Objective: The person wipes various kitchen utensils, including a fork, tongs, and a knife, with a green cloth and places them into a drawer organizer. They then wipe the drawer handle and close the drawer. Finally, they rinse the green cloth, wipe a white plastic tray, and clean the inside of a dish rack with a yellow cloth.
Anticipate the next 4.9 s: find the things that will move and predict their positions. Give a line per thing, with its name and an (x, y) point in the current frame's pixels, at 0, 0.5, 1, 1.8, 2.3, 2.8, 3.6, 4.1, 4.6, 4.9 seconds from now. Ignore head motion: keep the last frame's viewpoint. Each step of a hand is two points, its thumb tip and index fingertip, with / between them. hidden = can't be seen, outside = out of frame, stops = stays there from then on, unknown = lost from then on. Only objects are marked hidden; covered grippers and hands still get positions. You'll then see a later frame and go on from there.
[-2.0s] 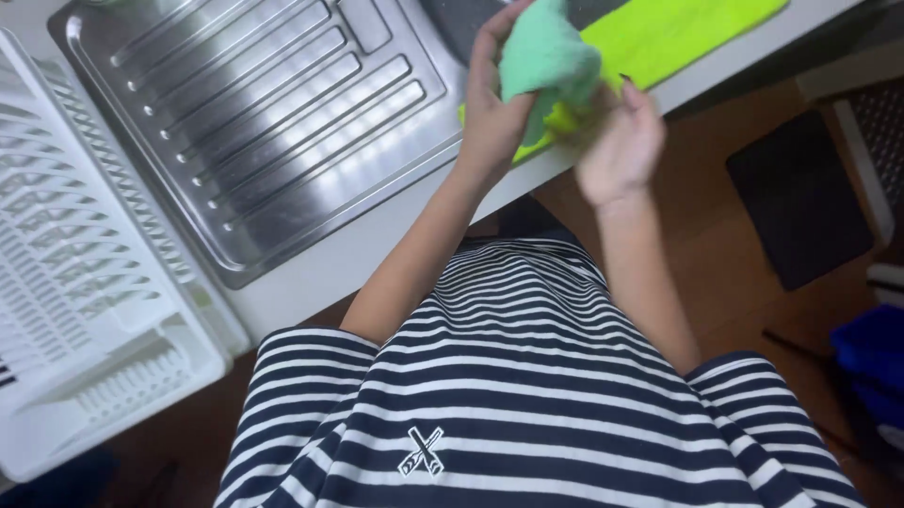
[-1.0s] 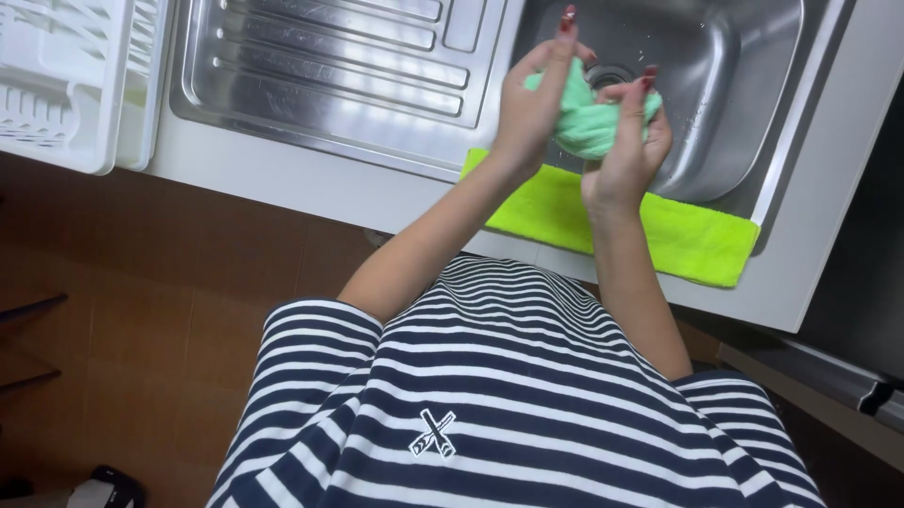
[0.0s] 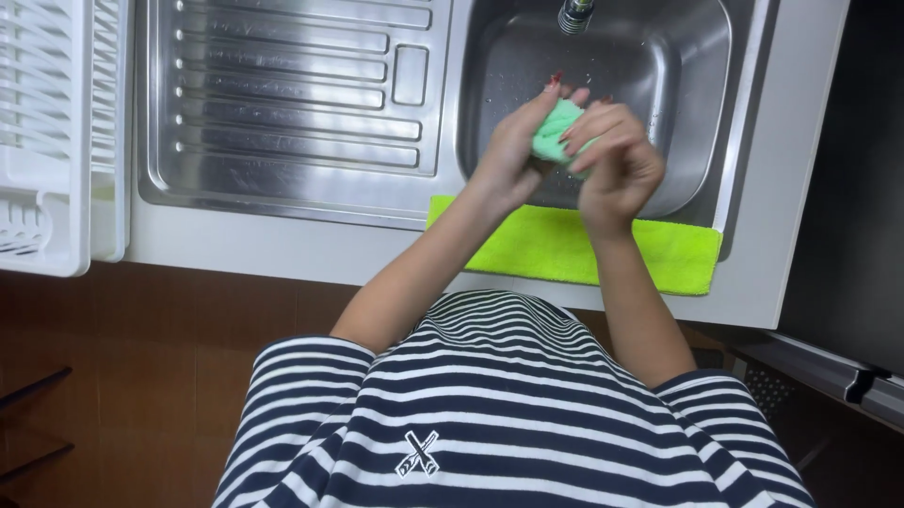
mint green cloth: (558, 133) hidden hidden (511, 129) (535, 154) (514, 216) (501, 157) (515, 196) (532, 222) (571, 137)
left hand: (550, 87)/(574, 95) (638, 239)/(616, 207) (579, 227)/(565, 205) (473, 62)/(496, 90) (580, 70)/(559, 115) (575, 119)/(540, 162) (459, 87)/(481, 121) (558, 116)/(541, 152) (629, 158)/(590, 192) (592, 141)/(596, 104)
right hand: (607, 142)/(584, 169) (587, 54)/(617, 122) (482, 127)/(526, 161) (527, 139)/(534, 86) (505, 171)/(525, 178) (527, 226)/(532, 234) (498, 183)/(527, 132) (497, 192)/(503, 156) (531, 241)/(530, 240) (569, 170)/(579, 128)

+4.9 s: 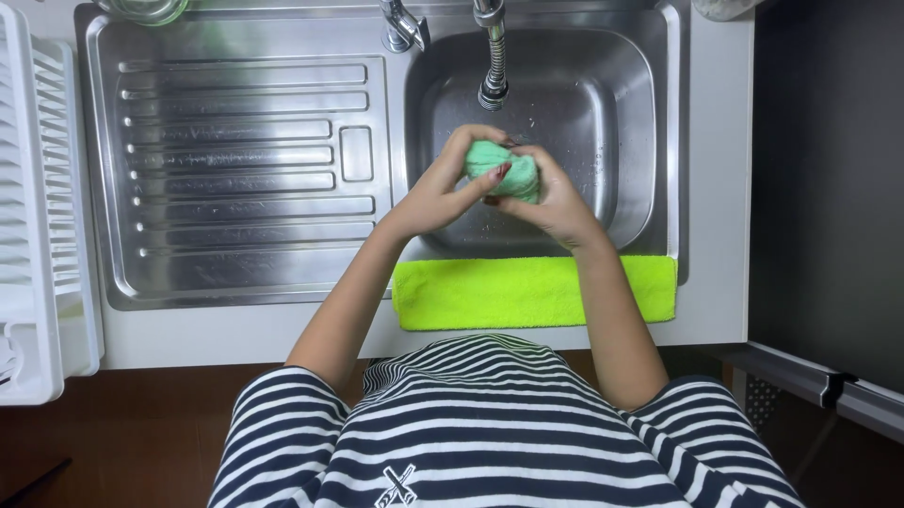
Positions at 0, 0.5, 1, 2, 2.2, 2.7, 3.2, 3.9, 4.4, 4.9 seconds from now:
mint green cloth: (503, 169) (506, 176) (519, 143) outside outside outside stops
white slotted dish rack: (28, 212) (28, 212) (28, 212) (28, 212) (28, 212) (28, 212) (28, 212) outside outside outside
left hand: (500, 177)/(501, 143) (475, 205)/(458, 166) (432, 197)/(409, 175) outside outside (337, 57)/(312, 22) (10, 314)/outside outside outside (56, 391)/(31, 373)
right hand: (494, 203)/(498, 163) (543, 157)/(556, 151) (575, 153)/(568, 121) unknown

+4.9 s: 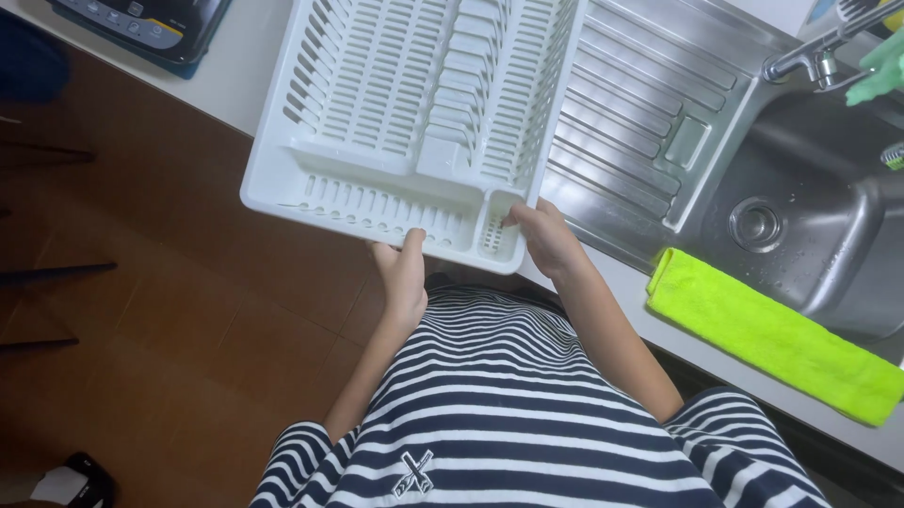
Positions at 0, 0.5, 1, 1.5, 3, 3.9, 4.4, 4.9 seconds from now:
white slotted dish rack: (417, 92) (485, 116) (524, 130) (513, 144) (395, 142) (388, 93) (416, 130) (416, 130)
white plastic drip tray: (427, 150) (427, 150) (427, 150) (427, 150) (427, 150) (427, 150) (620, 206) (673, 270)
left hand: (416, 235)/(385, 208) (476, 287)/(475, 274) (417, 290)/(421, 299) (344, 225)/(377, 160) (240, 267)/(255, 250) (248, 133)/(203, 123) (580, 260)/(571, 225) (668, 354)/(634, 303)
right hand: (509, 218)/(497, 204) (577, 266)/(568, 241) (608, 287)/(614, 245) (614, 322)/(618, 265) (601, 243)/(601, 183) (565, 279)/(583, 235) (736, 313)/(738, 316) (821, 405)/(816, 386)

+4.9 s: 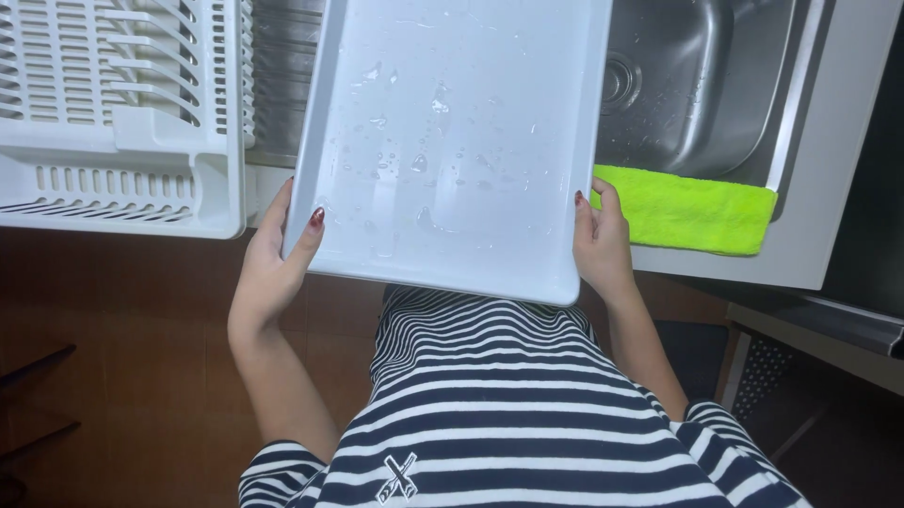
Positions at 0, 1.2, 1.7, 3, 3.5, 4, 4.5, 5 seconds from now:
neon yellow cloth: (671, 210) (671, 210) (671, 210) (687, 195) (754, 96) (494, 171) (501, 160) (452, 178)
white plastic drip tray: (452, 127) (676, 148) (613, 150) (507, 127) (495, 129) (539, 118) (529, 123) (526, 121)
left hand: (321, 216)/(299, 179) (671, 179)/(595, 97) (560, 100)/(435, 32) (328, 205)/(341, 194) (320, 219)/(331, 203) (349, 207)/(352, 211) (369, 184)/(359, 178) (360, 185)/(356, 168)
right hand: (579, 198)/(580, 181) (638, 251)/(608, 238) (610, 253)/(592, 223) (766, 205)/(775, 184) outside/(897, 36) (526, 252)/(557, 224) (464, 204)/(482, 149) (428, 209)/(422, 179)

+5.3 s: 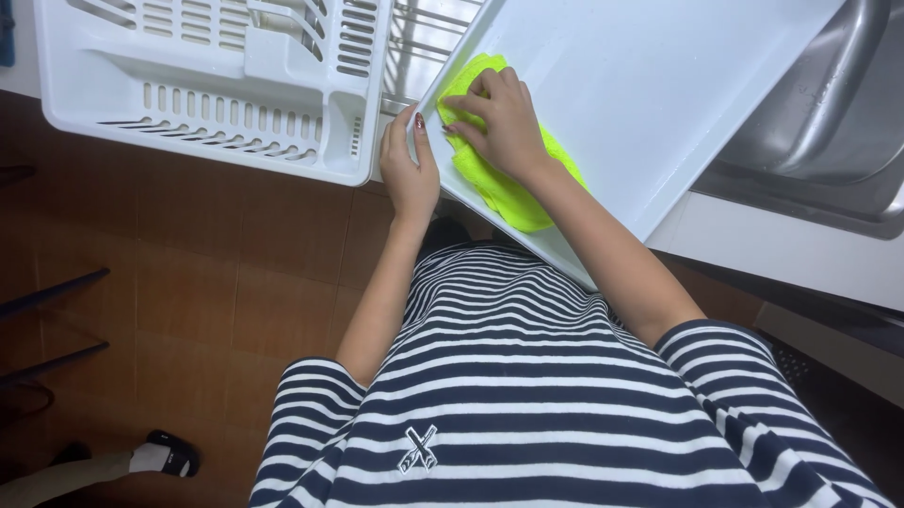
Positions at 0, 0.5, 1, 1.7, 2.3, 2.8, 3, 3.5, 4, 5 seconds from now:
neon yellow cloth: (506, 144) (512, 154) (518, 142) (518, 142) (503, 112) (557, 14) (517, 59) (530, 18) (574, 63) (657, 146)
white plastic drip tray: (621, 92) (616, 102) (626, 111) (640, 105) (612, 91) (607, 75) (617, 60) (615, 53) (605, 61) (595, 70)
left hand: (418, 126)/(415, 108) (421, 130)/(418, 112) (438, 132)/(433, 115) (460, 128)/(455, 117) (436, 136)/(435, 115) (432, 138)/(430, 118) (435, 134)/(432, 115) (438, 143)/(433, 121) (417, 149)/(415, 128) (418, 152)/(417, 132)
right hand: (452, 130)/(450, 105) (525, 108)/(528, 110) outside (722, 124)/(790, 80) (496, 140)/(475, 100) (519, 1)/outside (483, 91)/(490, 33) (505, 11)/outside unknown

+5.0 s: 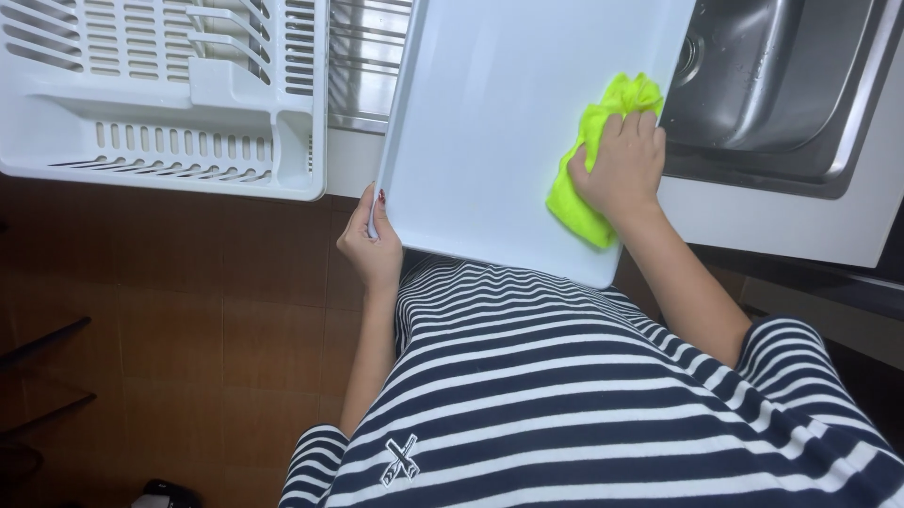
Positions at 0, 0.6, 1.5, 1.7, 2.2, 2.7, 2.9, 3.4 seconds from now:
neon yellow cloth: (605, 158) (521, 165) (566, 47) (443, 120) (432, 27) outside outside (459, 184)
white plastic drip tray: (530, 106) (500, 102) (499, 93) (504, 85) (507, 33) (520, 38) (514, 34) (499, 55)
left hand: (377, 201)/(373, 183) (368, 194)/(361, 177) (375, 191)/(368, 170) (374, 184)/(366, 168) (379, 173)/(372, 153) (380, 173)/(370, 146) (378, 170)/(369, 145) (372, 178)/(357, 163)
right hand: (583, 151)/(614, 138) (489, 198)/(486, 171) (525, 43)/(535, 13) (417, 153)/(402, 114) (398, 20)/outside outside outside (432, 217)/(393, 196)

